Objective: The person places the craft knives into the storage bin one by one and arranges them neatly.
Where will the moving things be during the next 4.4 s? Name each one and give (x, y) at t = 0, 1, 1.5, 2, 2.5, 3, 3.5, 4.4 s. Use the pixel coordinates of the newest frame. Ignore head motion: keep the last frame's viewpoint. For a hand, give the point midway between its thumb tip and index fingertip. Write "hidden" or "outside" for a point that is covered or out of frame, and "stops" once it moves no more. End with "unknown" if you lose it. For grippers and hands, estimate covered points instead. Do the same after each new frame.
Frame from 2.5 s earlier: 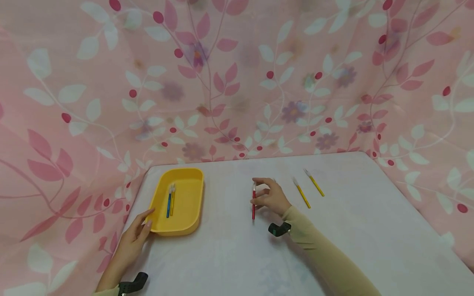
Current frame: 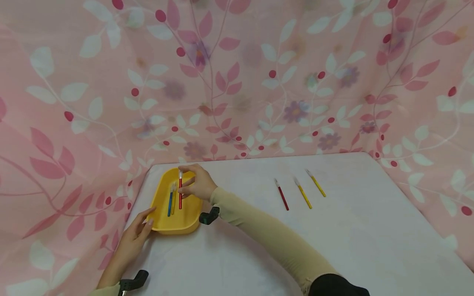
red craft knife: (181, 190) (169, 194) (169, 196) (166, 202) stops
right hand: (175, 180) (164, 185) (164, 186) (162, 190) (162, 190) (163, 188) (166, 182) (199, 177)

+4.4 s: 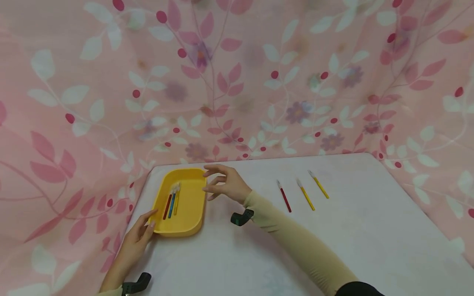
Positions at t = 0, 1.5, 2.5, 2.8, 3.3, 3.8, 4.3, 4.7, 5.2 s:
right hand: (201, 179) (278, 181) (281, 185) (280, 185) (278, 185) stops

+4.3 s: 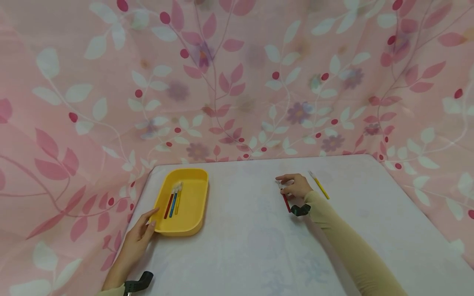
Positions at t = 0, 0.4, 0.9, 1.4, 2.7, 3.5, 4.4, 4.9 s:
red craft knife: (285, 197) (285, 198) (285, 197) (284, 197) (267, 191) (248, 190) (208, 192) (195, 190)
right hand: (278, 187) (277, 187) (276, 187) (277, 186) (261, 180) (242, 179) (202, 177) (191, 178)

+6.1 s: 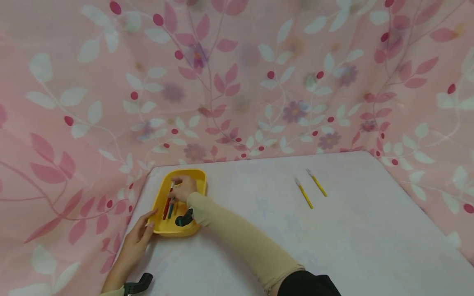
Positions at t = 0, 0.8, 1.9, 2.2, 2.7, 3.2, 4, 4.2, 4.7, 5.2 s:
red craft knife: (170, 200) (165, 207) stops
right hand: (165, 189) (160, 194) (160, 193) (159, 185) (169, 176) (196, 175) (250, 170) (262, 170) (284, 172) (295, 178)

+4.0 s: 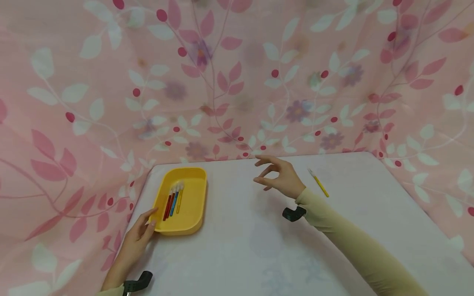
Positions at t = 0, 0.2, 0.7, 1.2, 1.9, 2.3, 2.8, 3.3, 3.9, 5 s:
right hand: (253, 169) (264, 169) (286, 172) (297, 178) (301, 182) (300, 183) (298, 184) stops

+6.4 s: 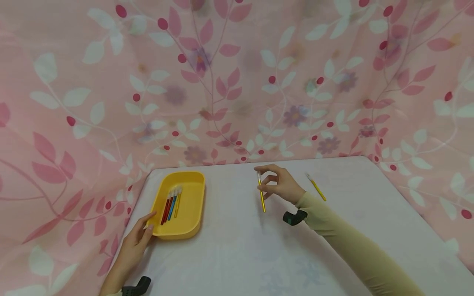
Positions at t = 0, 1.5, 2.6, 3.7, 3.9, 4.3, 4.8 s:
yellow craft knife: (261, 193) (205, 203) (186, 199) (174, 199) (172, 199) (170, 202) (170, 204)
right hand: (254, 180) (198, 189) (179, 186) (169, 186) (168, 188) stops

